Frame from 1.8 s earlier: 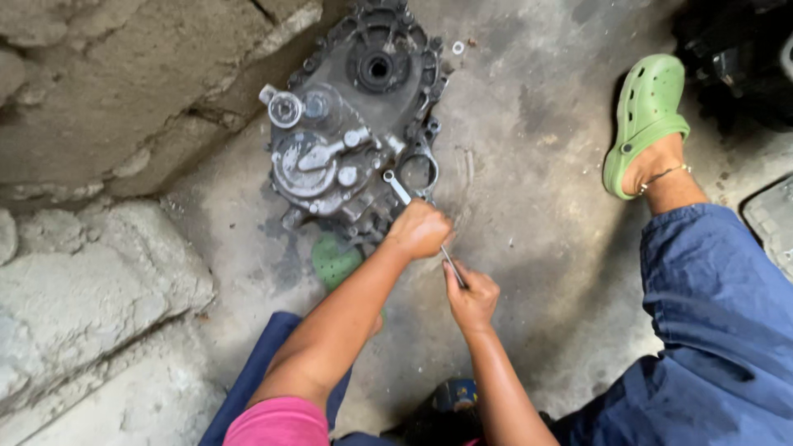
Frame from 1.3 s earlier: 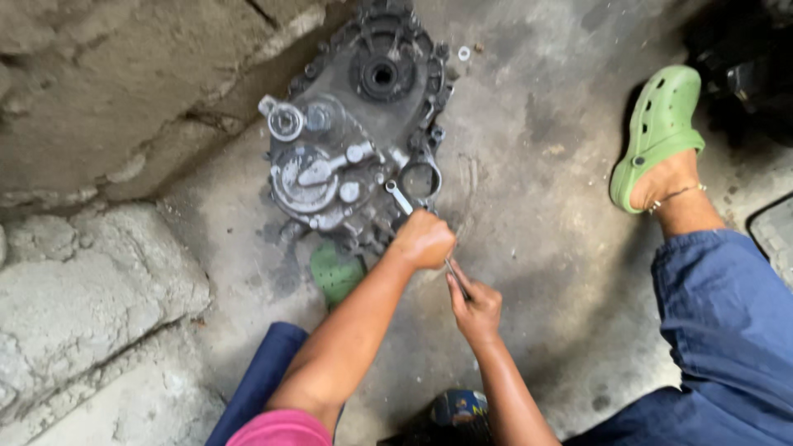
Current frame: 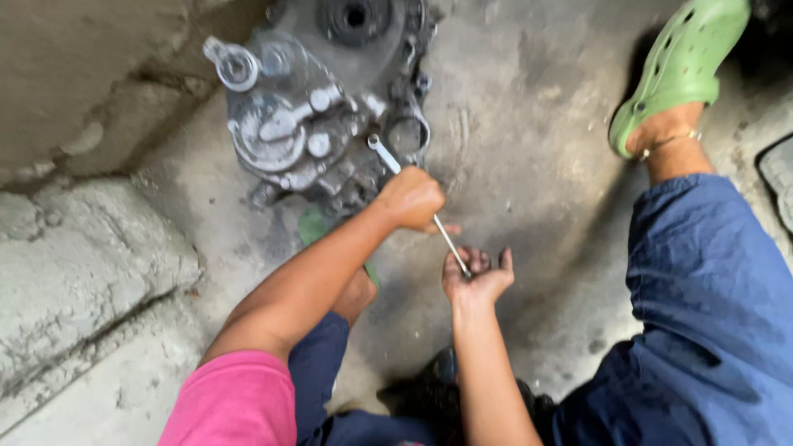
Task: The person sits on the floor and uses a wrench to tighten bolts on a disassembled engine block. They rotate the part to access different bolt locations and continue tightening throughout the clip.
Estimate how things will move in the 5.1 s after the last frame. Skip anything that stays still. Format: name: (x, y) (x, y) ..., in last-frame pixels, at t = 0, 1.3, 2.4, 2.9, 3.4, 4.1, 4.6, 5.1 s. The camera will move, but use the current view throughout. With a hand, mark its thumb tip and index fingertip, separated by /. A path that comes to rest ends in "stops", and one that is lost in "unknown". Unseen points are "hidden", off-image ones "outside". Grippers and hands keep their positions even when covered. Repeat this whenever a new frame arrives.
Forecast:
grey metal gearbox housing: (325, 93) (325, 93) (325, 93) (325, 93) (325, 93) (331, 68) (331, 73) (337, 73)
silver combination wrench: (395, 168) (398, 151) (452, 176) (434, 182) (406, 183) (401, 131) (388, 138) (396, 140)
silver combination wrench: (451, 245) (471, 218) (520, 205) (519, 223) hidden hidden hidden hidden
left hand: (458, 239)/(422, 212) (464, 177)/(439, 182) (504, 205)/(507, 168) (472, 215)/(469, 205) (420, 283)/(455, 237) (275, 49)/outside (289, 4)/outside (299, 10)/outside
right hand: (514, 252)/(486, 260) (528, 206)/(516, 230) (517, 190)/(518, 210) (533, 222)/(537, 229) (445, 178)/(416, 185) (392, 121)/(387, 138) (379, 127)/(387, 140) (374, 126)/(388, 141)

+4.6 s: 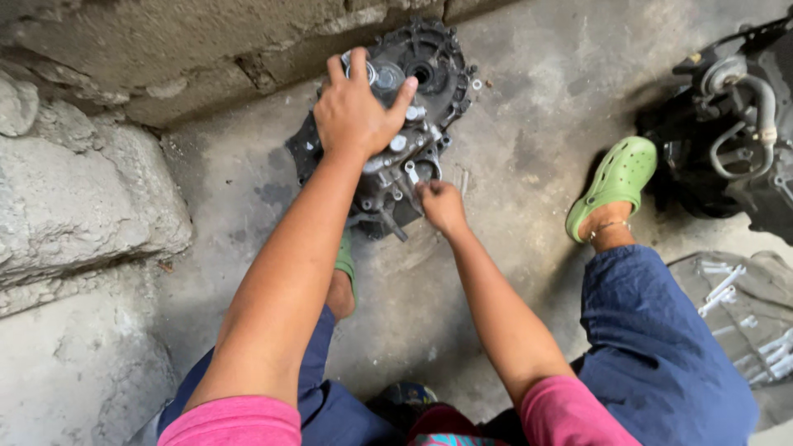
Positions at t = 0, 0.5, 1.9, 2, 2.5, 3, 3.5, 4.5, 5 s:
silver combination wrench: (419, 188) (422, 192) (448, 162) (452, 178) (426, 199) (449, 169) (424, 200) (443, 168) (428, 193)
left hand: (413, 85)/(361, 52) (415, 90)/(363, 53) (424, 94)/(373, 57) (423, 96)/(372, 62) (426, 94)/(373, 57) (430, 97)/(377, 61) (426, 92)/(373, 56) (427, 88)/(374, 52) (431, 94)/(378, 60)
right hand: (416, 178)/(416, 190) (411, 177)/(415, 191) (437, 170)/(452, 163) (438, 176)/(451, 176) (414, 177)/(420, 206) (442, 177)/(456, 175) (420, 187)/(411, 193) (415, 165)/(432, 179) (432, 187)/(430, 201)

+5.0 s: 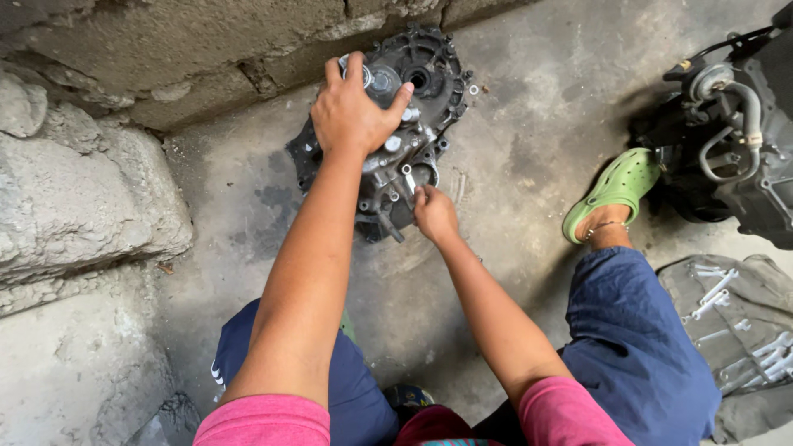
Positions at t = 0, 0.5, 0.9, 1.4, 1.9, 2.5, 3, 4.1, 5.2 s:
silver combination wrench: (414, 192) (415, 200) (434, 158) (416, 204) (434, 171) (418, 207) (430, 167) (427, 180) (408, 198)
right hand: (417, 186)/(416, 200) (408, 182)/(404, 191) (430, 167)/(443, 157) (414, 192)/(412, 209) (429, 174)/(441, 169) (412, 193)/(412, 206) (426, 174)/(439, 165) (414, 178)/(428, 190) (410, 179)/(393, 185)

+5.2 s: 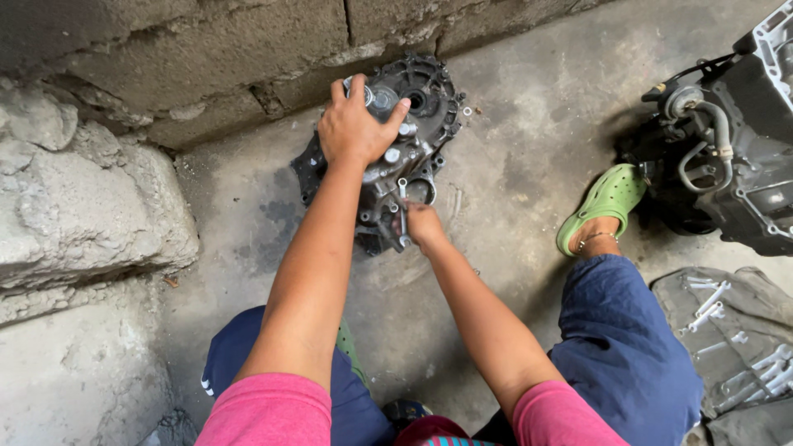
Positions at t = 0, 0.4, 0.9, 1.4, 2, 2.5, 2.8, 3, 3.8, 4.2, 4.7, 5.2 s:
silver combination wrench: (403, 212) (423, 170) (415, 216) (431, 185) (418, 210) (428, 180) (431, 199) (415, 226) (426, 201) (438, 182) (417, 212) (427, 198)
left hand: (407, 106)/(361, 79) (406, 105)/(360, 77) (409, 111)/(363, 83) (412, 112)/(365, 84) (415, 117)/(368, 91) stops
right hand: (404, 193)/(388, 199) (420, 177)/(432, 165) (410, 204)/(412, 217) (424, 188)/(433, 187) (414, 205)/(417, 219) (424, 186)/(436, 178) (424, 199)/(434, 202) (409, 209)/(410, 229) (413, 198)/(422, 209) (431, 187)/(443, 178) (415, 206)/(414, 219) (420, 197)/(431, 202)

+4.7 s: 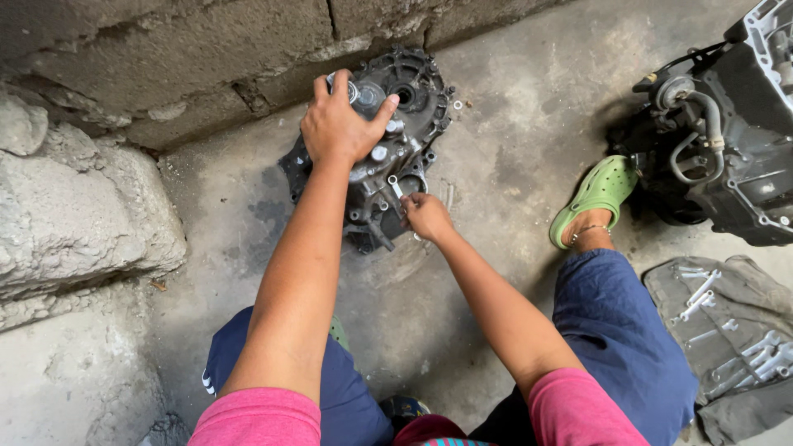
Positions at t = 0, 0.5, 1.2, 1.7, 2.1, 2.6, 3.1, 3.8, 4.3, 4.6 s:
silver combination wrench: (403, 202) (413, 187) (407, 206) (393, 209) (415, 167) (408, 205) (404, 209) (422, 193) (395, 211) (418, 180)
right hand: (400, 195)/(400, 209) (406, 186)/(418, 191) (400, 193)/(401, 206) (394, 192)/(384, 198) (407, 173)/(420, 162) (399, 193)/(401, 204) (396, 194)/(385, 194) (420, 192)/(424, 192) (390, 197)/(382, 209) (410, 181)/(423, 179)

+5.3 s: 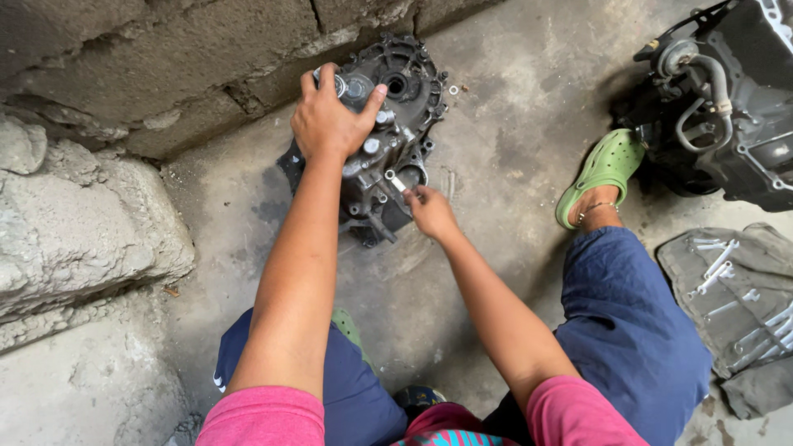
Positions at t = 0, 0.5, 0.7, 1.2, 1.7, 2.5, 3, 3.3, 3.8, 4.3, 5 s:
grey metal gearbox housing: (365, 138) (358, 133) (355, 130) (370, 143) (365, 141) (343, 88) (355, 123) (373, 111) (382, 112) (369, 142) (350, 151)
silver combination wrench: (406, 193) (394, 196) (392, 193) (440, 253) (421, 290) (392, 345) (435, 231) (433, 157) (422, 178) (384, 215) (377, 208)
left hand: (384, 92)/(330, 68) (391, 105)/(328, 61) (394, 130)/(325, 61) (388, 133)/(310, 47) (384, 137)/(318, 56) (382, 118)/(313, 36) (388, 132)/(306, 54) (381, 146)/(316, 61) (370, 145)/(325, 60) (369, 156)/(334, 67) (374, 153)/(333, 64)
right hand: (403, 188)/(408, 198) (386, 178)/(383, 197) (386, 184)/(382, 201) (422, 260)/(435, 269) (399, 387)/(416, 387) (383, 373)/(398, 380) (424, 239)/(433, 254) (408, 166)/(429, 166) (412, 181)/(421, 180) (385, 219)/(383, 225) (373, 201)/(367, 210)

